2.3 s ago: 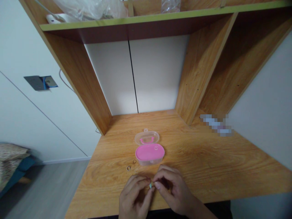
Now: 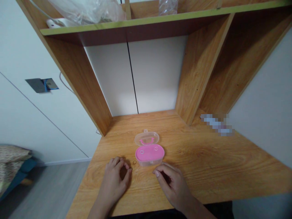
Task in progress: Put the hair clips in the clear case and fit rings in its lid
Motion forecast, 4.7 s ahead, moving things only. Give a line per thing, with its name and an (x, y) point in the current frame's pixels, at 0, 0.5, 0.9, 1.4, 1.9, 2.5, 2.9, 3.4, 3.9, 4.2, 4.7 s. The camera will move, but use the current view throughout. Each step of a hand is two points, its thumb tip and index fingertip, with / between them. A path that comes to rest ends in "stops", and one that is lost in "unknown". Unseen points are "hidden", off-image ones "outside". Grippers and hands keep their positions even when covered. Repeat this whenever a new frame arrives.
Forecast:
pair of silver rings: hidden (130, 169) (136, 171) (139, 172) (148, 178) (148, 177) (148, 177) (147, 176) (149, 175) (149, 177) (150, 180)
left hand: (129, 168)/(128, 171) (127, 166)/(128, 171) (134, 170)/(135, 173) (136, 171)/(137, 174) (147, 177)/(148, 180) (148, 177)/(148, 179) (148, 176)/(148, 180) (147, 176)/(147, 180) (148, 177)/(147, 183) (148, 177)/(149, 184) (148, 182)/(149, 188)
right hand: (157, 172)/(156, 179) (157, 172)/(157, 180) (157, 172)/(156, 180) (157, 172)/(156, 181) (151, 183)/(148, 175) (151, 181)/(147, 178) (154, 181)/(151, 182) (152, 180)/(148, 178) (152, 179)/(153, 178) (151, 182)/(154, 181) (150, 184)/(151, 181)

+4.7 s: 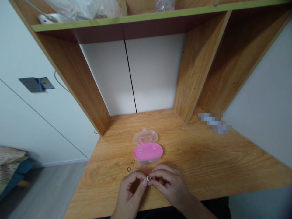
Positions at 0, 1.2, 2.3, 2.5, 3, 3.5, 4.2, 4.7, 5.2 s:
left hand: (146, 180)/(148, 187) (147, 184)/(144, 184) (146, 183)/(144, 181) (147, 183)/(144, 182) (146, 182)/(143, 181) stops

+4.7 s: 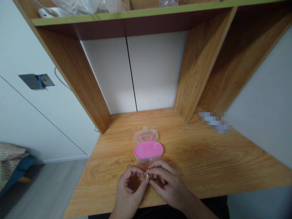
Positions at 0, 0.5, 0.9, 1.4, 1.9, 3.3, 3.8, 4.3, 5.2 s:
pair of silver rings: (147, 176) (147, 176) (148, 176) (148, 177) (148, 177) (145, 171) (143, 168) (142, 167) (148, 172)
left hand: (146, 178)/(143, 178) (146, 177)/(143, 178) (146, 177)/(143, 178) (147, 178)/(144, 178) (147, 178)/(144, 178) (145, 172)/(142, 174) (144, 170)/(140, 170) (142, 169)/(142, 166) (147, 175)/(146, 173)
right hand: (152, 179)/(146, 174) (151, 180)/(146, 175) (151, 180)/(145, 177) (151, 180)/(145, 177) (151, 180)/(146, 178) (151, 174)/(146, 171) (151, 174)/(150, 175) (152, 175)/(149, 176) (152, 172)/(149, 171)

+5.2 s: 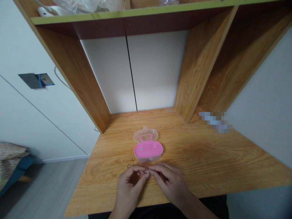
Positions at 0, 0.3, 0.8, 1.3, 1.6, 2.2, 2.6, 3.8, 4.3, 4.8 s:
right hand: (152, 171)/(149, 170) (152, 172)/(149, 172) (150, 178)/(145, 172) (149, 176)/(147, 173) (151, 172)/(149, 170) (149, 175)/(147, 173) (150, 174)/(147, 173) (149, 176)/(145, 171) (149, 177)/(146, 173) (149, 179)/(146, 175)

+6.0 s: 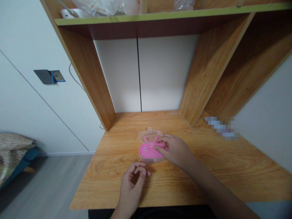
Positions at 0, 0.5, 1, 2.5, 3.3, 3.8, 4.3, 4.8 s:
black ring: (137, 158) (137, 158) (137, 158) hidden hidden hidden hidden (154, 174)
left hand: (146, 169)/(146, 168) (134, 163)/(132, 157) (135, 163)/(137, 158) (133, 164)/(132, 164) (137, 167)/(138, 168) (153, 174)/(150, 174) (153, 175)/(150, 176) (151, 172)/(147, 175)
right hand: (156, 146)/(157, 144) (166, 161)/(166, 167) (162, 167)/(164, 175) (162, 168)/(162, 174) (161, 168)/(160, 174) (157, 179)/(152, 173) (156, 179)/(151, 177) (157, 178)/(152, 174)

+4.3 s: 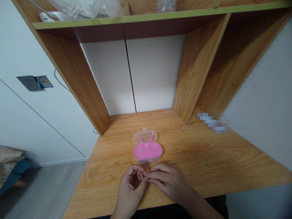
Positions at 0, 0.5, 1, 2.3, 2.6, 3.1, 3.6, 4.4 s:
left hand: (148, 176)/(145, 177) (146, 173)/(142, 176) (146, 173)/(143, 177) (147, 174)/(148, 177) (145, 172)/(146, 174) (145, 173)/(146, 178) (146, 172)/(146, 179) (149, 177)/(150, 182)
right hand: (150, 179)/(145, 178) (151, 178)/(147, 175) (150, 181)/(148, 175) (151, 176)/(149, 174) (152, 174)/(149, 172) (152, 175)/(152, 173) (153, 175)/(150, 172) (151, 178)/(147, 172)

